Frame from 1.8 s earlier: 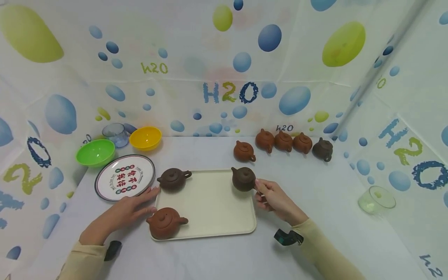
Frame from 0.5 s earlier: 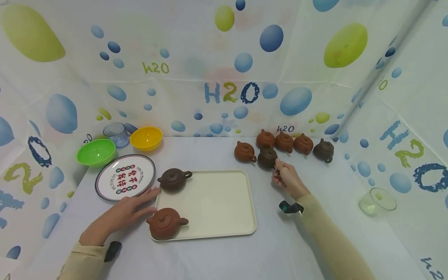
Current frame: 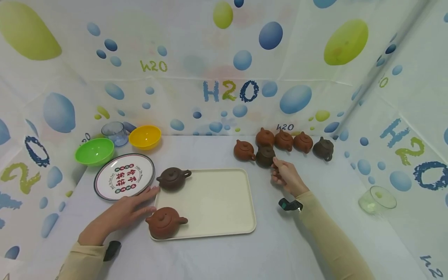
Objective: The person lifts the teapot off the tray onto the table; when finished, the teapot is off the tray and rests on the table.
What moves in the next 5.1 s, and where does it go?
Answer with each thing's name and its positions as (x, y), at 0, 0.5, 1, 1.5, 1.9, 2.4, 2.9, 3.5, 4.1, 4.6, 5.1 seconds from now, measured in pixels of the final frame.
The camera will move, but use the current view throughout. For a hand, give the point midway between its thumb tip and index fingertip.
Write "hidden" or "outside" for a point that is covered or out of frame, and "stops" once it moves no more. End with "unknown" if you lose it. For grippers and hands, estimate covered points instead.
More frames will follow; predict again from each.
reddish-brown clay teapot: (165, 222) (165, 222) (165, 222) (165, 222) (165, 222) (164, 222) (167, 223) (193, 220) (223, 213) (254, 204) (283, 192)
right hand: (267, 162) (272, 160) (240, 177) (204, 198) (177, 218) (173, 226) (179, 227) (205, 226) (236, 223) (263, 215) (290, 202)

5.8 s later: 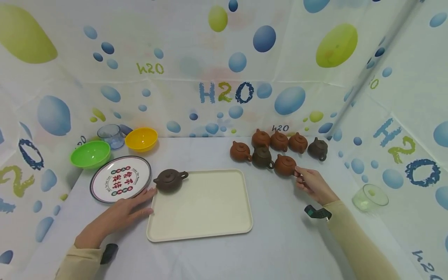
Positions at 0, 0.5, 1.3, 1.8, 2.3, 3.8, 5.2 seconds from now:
squat dark brown clay teapot: (169, 180) (169, 180) (169, 180) (169, 180) (169, 180) (170, 186) (255, 190)
right hand: (289, 171) (284, 165) (278, 159) (242, 168) (212, 178) (178, 191) (264, 198)

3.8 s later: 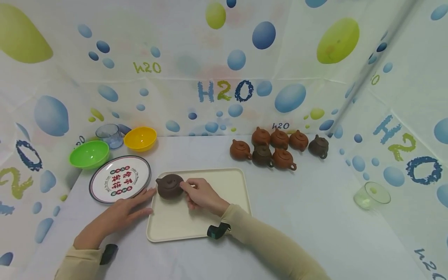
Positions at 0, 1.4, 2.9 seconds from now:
squat dark brown clay teapot: (170, 186) (256, 188) (307, 165)
right hand: (178, 191) (264, 197) (310, 172)

